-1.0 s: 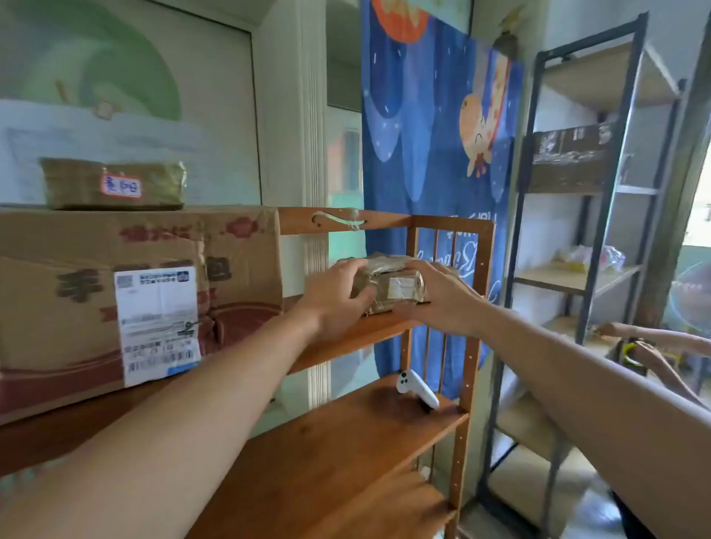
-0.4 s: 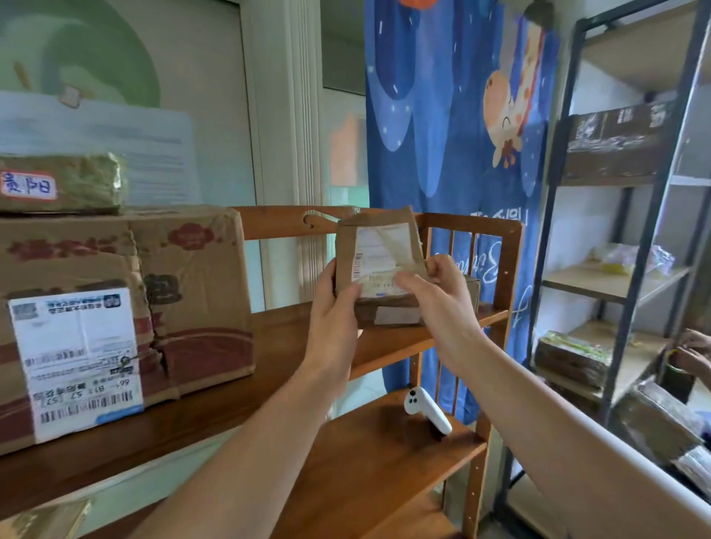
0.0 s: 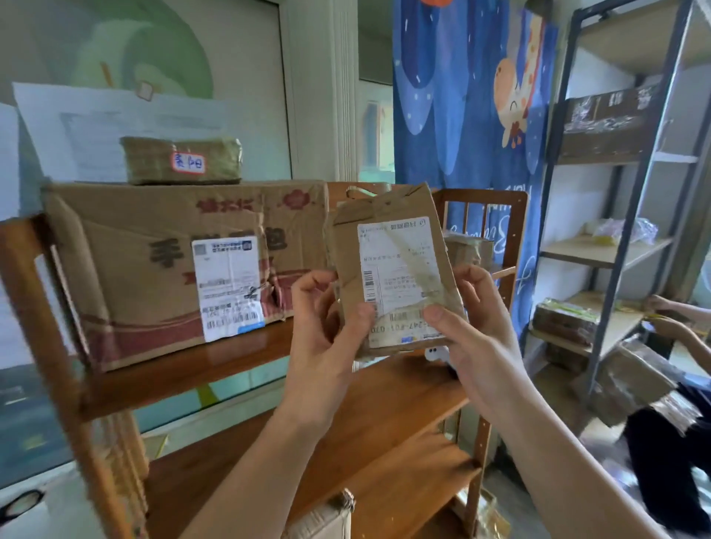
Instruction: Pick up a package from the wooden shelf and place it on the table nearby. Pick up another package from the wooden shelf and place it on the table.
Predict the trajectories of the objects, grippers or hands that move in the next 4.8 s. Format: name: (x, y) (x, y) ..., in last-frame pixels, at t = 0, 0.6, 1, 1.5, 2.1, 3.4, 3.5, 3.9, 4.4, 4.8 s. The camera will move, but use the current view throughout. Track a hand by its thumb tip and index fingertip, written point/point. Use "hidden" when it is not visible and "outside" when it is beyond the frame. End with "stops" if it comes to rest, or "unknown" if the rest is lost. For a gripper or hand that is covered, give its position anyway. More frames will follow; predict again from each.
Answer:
worn brown taped parcel with large white label: (393, 270) outside hidden hidden hidden hidden hidden hidden hidden hidden
flat cardboard box with red-printed tape and barcode label: (467, 251) (467, 251) (467, 251) (467, 251) (467, 251) (467, 251) (467, 251) (467, 251) (465, 225) (447, 254)
left hand: (370, 310)/(341, 280) outside unknown
right hand: (425, 312)/(441, 277) outside unknown

